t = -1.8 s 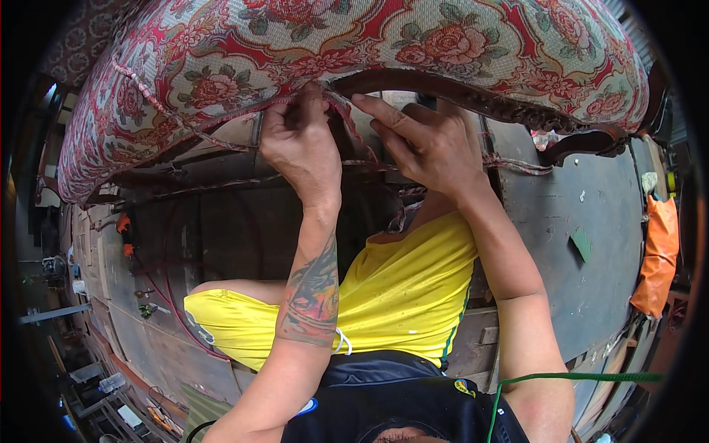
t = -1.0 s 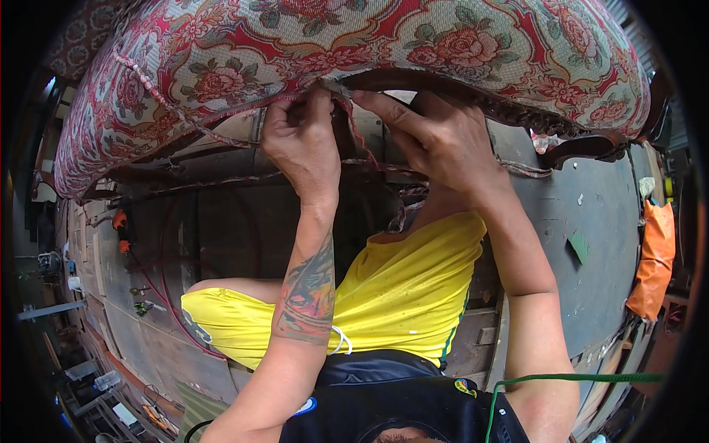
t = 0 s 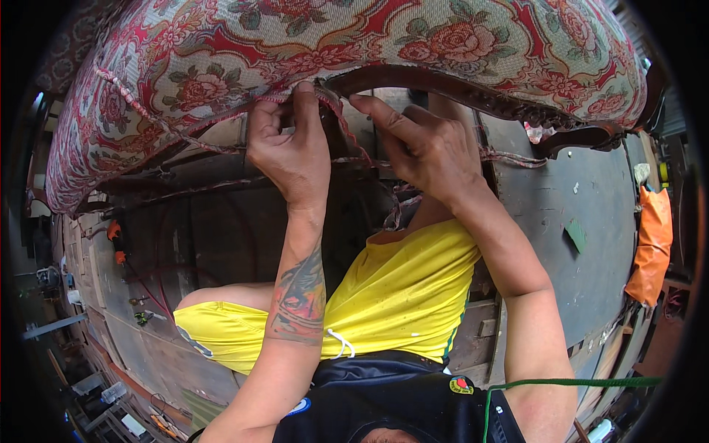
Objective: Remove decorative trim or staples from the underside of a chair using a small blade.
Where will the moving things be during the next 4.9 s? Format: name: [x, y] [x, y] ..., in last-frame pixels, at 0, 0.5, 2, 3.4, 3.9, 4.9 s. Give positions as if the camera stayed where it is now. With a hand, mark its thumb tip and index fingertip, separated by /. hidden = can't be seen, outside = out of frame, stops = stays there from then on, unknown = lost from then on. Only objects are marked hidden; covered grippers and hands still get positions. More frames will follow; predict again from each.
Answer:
small utility knife: [348, 99] [361, 108] [348, 104] [336, 109] [360, 115] [343, 81]
red floral fabric trim strip: [343, 125] [343, 122] [338, 120] [330, 112] [334, 117] [342, 111]
left hand: [303, 83]/[298, 100] [287, 87]/[285, 91] [310, 90]/[308, 95] [299, 88]/[304, 85] [297, 86]/[304, 95] [306, 86]/[317, 90]
right hand: [395, 132]/[358, 98] [388, 146]/[366, 107] [379, 134]/[362, 102] [349, 150]/[347, 110] [400, 142]/[368, 118] [409, 103]/[339, 77]

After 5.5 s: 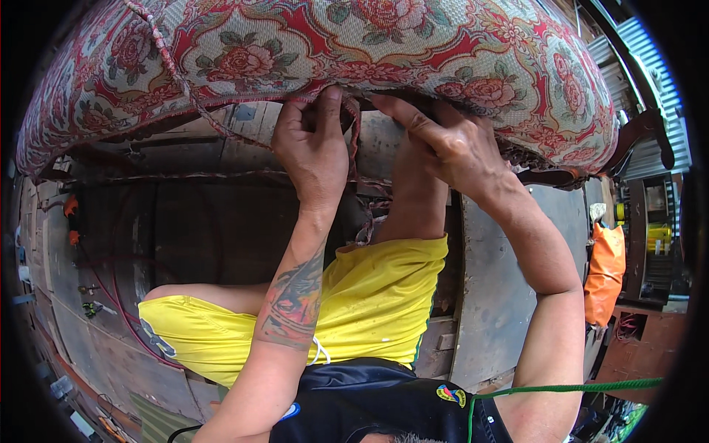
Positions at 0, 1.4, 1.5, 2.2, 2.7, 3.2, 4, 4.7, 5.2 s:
small utility knife: [369, 99] [375, 107] [386, 111] [358, 98] [364, 95] [362, 95] [379, 101] [389, 109] [375, 102]
red floral fabric trim strip: [357, 124] [358, 128] [358, 129] [358, 126] [361, 121] [358, 123] [357, 125] [341, 127] [349, 132]
left hand: [334, 88]/[332, 88] [335, 89]/[333, 107] [331, 91]/[331, 108] [325, 97]/[332, 104] [327, 94]/[333, 107] [332, 88]/[333, 93] [325, 91]/[325, 91] [326, 93]/[330, 93] [332, 97]/[335, 97]
right hand: [432, 139]/[381, 97] [406, 145]/[387, 107] [409, 146]/[393, 111] [411, 130]/[365, 98] [424, 127]/[372, 96] [428, 118]/[365, 96] [424, 138]/[388, 101] [431, 143]/[399, 110] [412, 130]/[382, 101]

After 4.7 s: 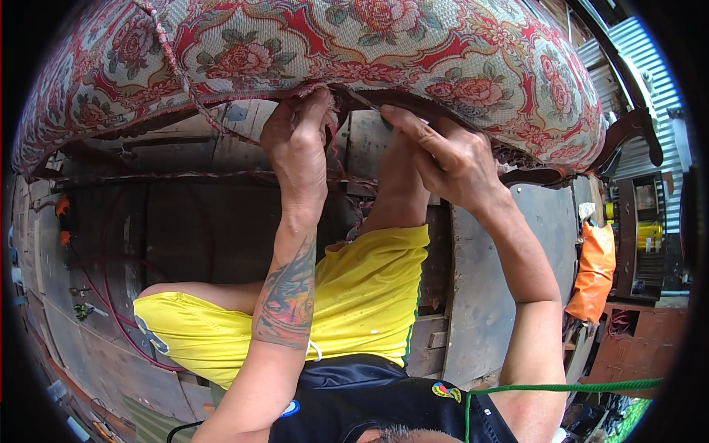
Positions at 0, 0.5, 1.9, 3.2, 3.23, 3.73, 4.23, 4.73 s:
small utility knife: [380, 110] [366, 102] [347, 90] [377, 97] [378, 97] [391, 107] [403, 129] [414, 158]
red floral fabric trim strip: [332, 126] [341, 131] [347, 123] [350, 118] [349, 117] [341, 126] [311, 98] [335, 170]
left hand: [319, 93]/[323, 93] [324, 98]/[327, 97] [321, 91]/[327, 100] [323, 86]/[327, 93] [323, 86]/[327, 92] [324, 87]/[327, 94] [334, 107]/[320, 88] [326, 92]/[324, 84]
right hand: [420, 142]/[389, 111] [402, 130]/[373, 101] [414, 117]/[357, 93] [430, 124]/[375, 96] [432, 125]/[380, 98] [438, 142]/[399, 107] [428, 161]/[409, 129] [434, 189]/[421, 157]

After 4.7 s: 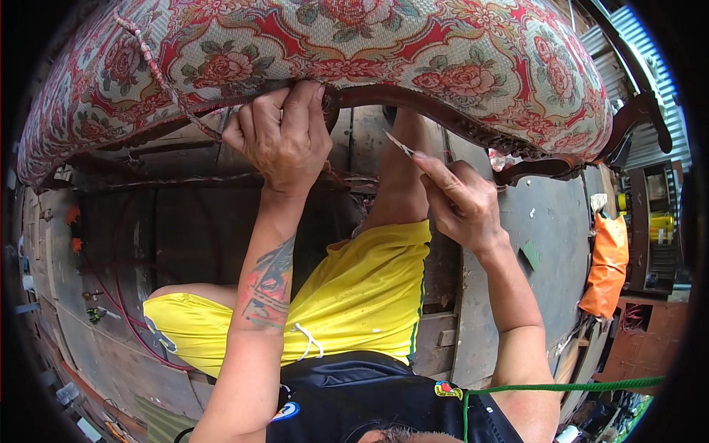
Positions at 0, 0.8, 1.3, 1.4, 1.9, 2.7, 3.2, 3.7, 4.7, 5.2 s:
small utility knife: [410, 153] [395, 142] [400, 144] [399, 146] [366, 115] [340, 85] [342, 87] [353, 88] [338, 89] [340, 80]
red floral fabric trim strip: [329, 169] [329, 168] [329, 160] [328, 161] [323, 127] [339, 116] [338, 118] [336, 118] [345, 112] [346, 111]
left hand: [316, 92]/[312, 84] [326, 106]/[327, 98] [323, 94]/[320, 89] [317, 93]/[319, 93] [279, 101]/[300, 111] [315, 88]/[329, 104] [316, 89]/[326, 103] [313, 89]/[321, 94] [308, 89]/[323, 95] [315, 91]/[324, 96]
right hand: [433, 184]/[415, 152] [416, 175]/[403, 142] [417, 177]/[406, 143] [417, 179]/[406, 145] [418, 151]/[369, 115] [407, 99]/[342, 86] [417, 107]/[350, 87] [420, 108]/[356, 90] [408, 103]/[335, 91] [398, 97]/[353, 76]

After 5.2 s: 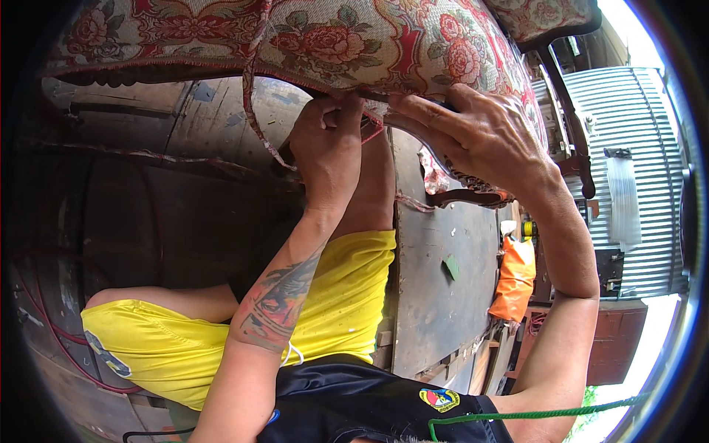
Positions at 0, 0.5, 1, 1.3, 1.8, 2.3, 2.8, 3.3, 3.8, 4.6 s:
small utility knife: [387, 99] [383, 101] [392, 106] [392, 109] [414, 148] [400, 115] [378, 100] [378, 96] [389, 103] [410, 134]
red floral fabric trim strip: [374, 125] [375, 125] [375, 128] [372, 128] [355, 112] [366, 127] [367, 128] [368, 122] [370, 128] [353, 116]
left hand: [356, 97]/[353, 104] [355, 95]/[353, 104] [355, 95]/[352, 106] [356, 96]/[355, 107] [353, 100]/[352, 115] [347, 92]/[360, 103] [352, 99]/[355, 109] [344, 95]/[352, 106] [347, 96]/[349, 103] [341, 100]/[345, 111]
right hand: [429, 131]/[405, 102] [442, 127]/[394, 102] [444, 137]/[403, 112] [438, 147]/[408, 114] [446, 175]/[422, 150] [442, 145]/[413, 116] [427, 126]/[387, 102] [442, 123]/[393, 97] [449, 131]/[401, 109] [448, 161]/[419, 131]

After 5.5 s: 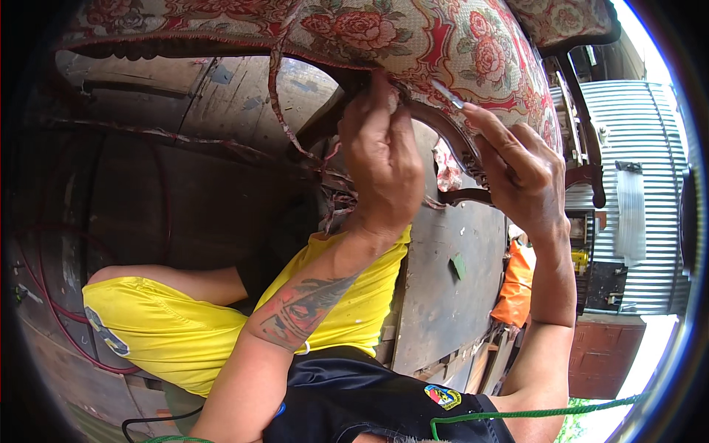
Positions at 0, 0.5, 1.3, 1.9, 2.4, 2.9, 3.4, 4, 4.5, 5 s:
small utility knife: [460, 105] [459, 101] [406, 93] [398, 89] [403, 104] [380, 110] [388, 138] [394, 142] [357, 112] [363, 102]
red floral fabric trim strip: [385, 86] [384, 91] [381, 102] [381, 104] [377, 106] [361, 104] [359, 112] [339, 107] [326, 113] [346, 109]
left hand: [399, 109]/[386, 72] [392, 100]/[378, 91] [370, 82]/[358, 87] [373, 85]/[362, 89] [368, 78]/[351, 75] [355, 75]/[337, 74] [355, 81]/[347, 85] [337, 69]/[334, 73] [341, 72]/[330, 70] [350, 73]/[340, 69]
right hand: [484, 142]/[465, 105] [487, 137]/[470, 99] [448, 122]/[415, 92] [457, 121]/[413, 90] [454, 145]/[419, 108] [379, 146]/[388, 113] [373, 155]/[397, 132] [380, 156]/[411, 136] [352, 153]/[373, 119] [359, 145]/[373, 107]

